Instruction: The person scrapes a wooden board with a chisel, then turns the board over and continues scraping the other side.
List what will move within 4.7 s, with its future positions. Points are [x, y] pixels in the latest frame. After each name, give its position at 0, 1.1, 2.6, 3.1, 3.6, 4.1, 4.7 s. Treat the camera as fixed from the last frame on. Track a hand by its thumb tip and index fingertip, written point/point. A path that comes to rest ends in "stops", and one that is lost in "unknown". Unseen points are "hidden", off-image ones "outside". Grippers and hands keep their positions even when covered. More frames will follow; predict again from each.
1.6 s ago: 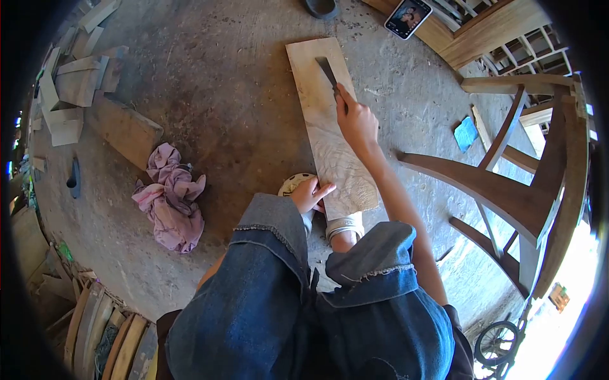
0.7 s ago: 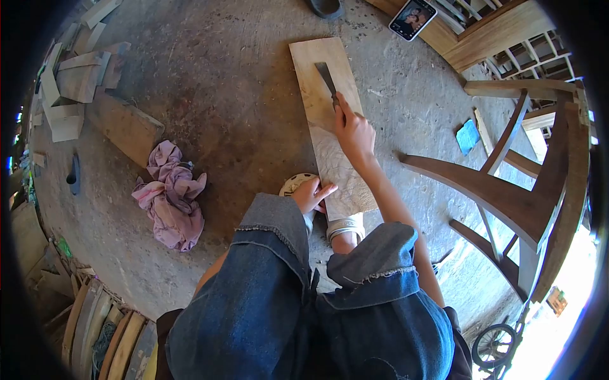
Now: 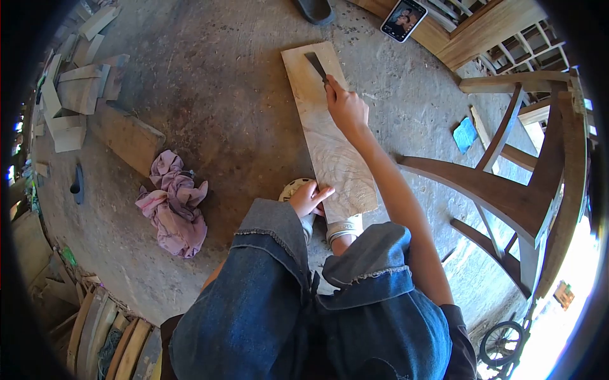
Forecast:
wooden-handled chisel scraper: [325, 81] [330, 93] [341, 73] [346, 91] [353, 114] [352, 106] [348, 93]
right hand: [329, 90]/[330, 78] [331, 99]/[333, 87] [342, 83]/[344, 74] [348, 100]/[349, 89] [355, 122]/[357, 110] [354, 113]/[355, 102] [349, 101]/[351, 90]

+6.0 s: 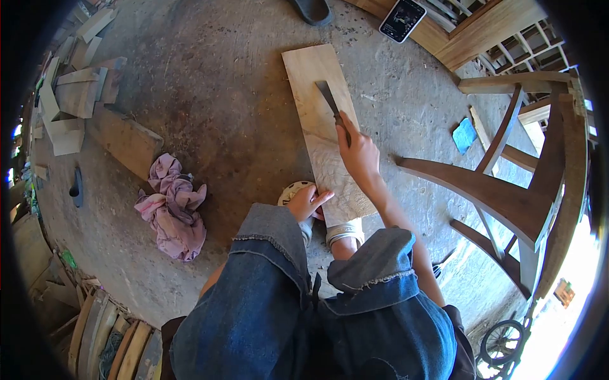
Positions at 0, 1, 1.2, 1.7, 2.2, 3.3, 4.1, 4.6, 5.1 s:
wooden-handled chisel scraper: [338, 117] [339, 156] [337, 156] [338, 160] [338, 160] [343, 172] [336, 185] [344, 182] [354, 196]
right hand: [339, 127]/[341, 113] [339, 178]/[347, 151] [338, 175]/[344, 152] [380, 51]/[385, 36] [396, 30]/[407, 21] [346, 192]/[351, 168] [341, 207]/[341, 180] [347, 201]/[351, 174] [357, 229]/[356, 203]

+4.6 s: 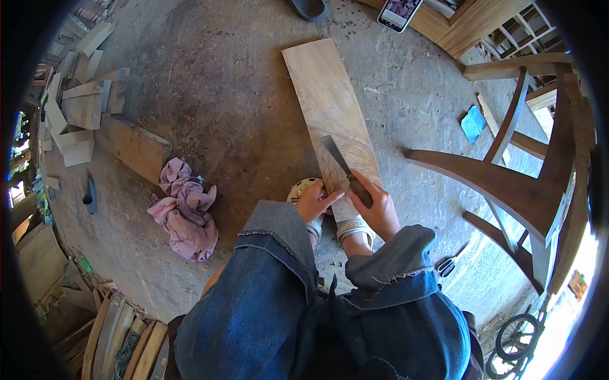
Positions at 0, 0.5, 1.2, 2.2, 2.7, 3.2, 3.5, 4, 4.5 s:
wooden-handled chisel scraper: [350, 177] [361, 191] [351, 187] [347, 188] [345, 189] [342, 187] [337, 186] [333, 170] [334, 160]
right hand: [353, 196]/[356, 169] [365, 224]/[363, 198] [364, 236]/[362, 238] [369, 252]/[357, 240] [357, 238]/[344, 219] [355, 234]/[339, 210] [352, 233]/[333, 210] [344, 217]/[327, 191] [345, 207]/[327, 181]

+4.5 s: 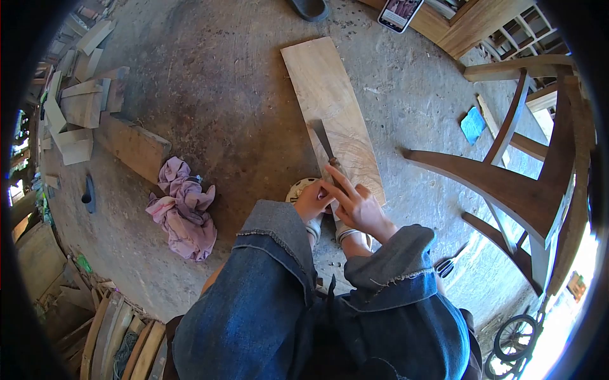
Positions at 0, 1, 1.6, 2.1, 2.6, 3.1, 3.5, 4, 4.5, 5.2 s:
wooden-handled chisel scraper: [333, 161] [337, 153] [341, 147] [332, 140] [328, 119] [340, 147] [333, 122] [341, 139] [347, 155] [352, 165]
right hand: [344, 207]/[327, 181] [345, 197]/[332, 179] [350, 190]/[338, 162] [343, 185]/[330, 155] [341, 163]/[327, 135] [349, 190]/[340, 162] [346, 167]/[334, 139] [353, 182]/[342, 153] [358, 198]/[348, 168] [361, 206]/[352, 178]

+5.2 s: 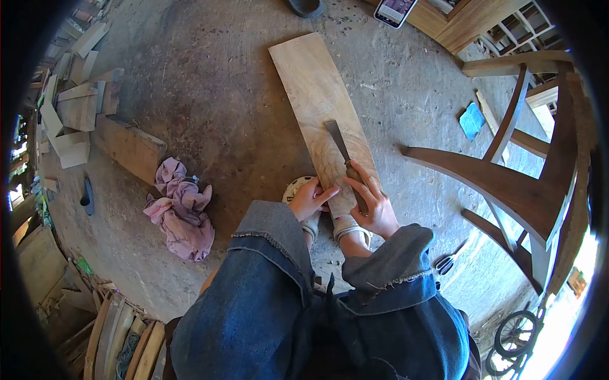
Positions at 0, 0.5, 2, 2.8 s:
wooden-handled chisel scraper: [348, 163] [338, 134] [332, 128] [330, 121]
right hand: [359, 205]/[348, 177] [350, 179]/[339, 150] [345, 174]/[334, 146] [344, 166]/[332, 139]

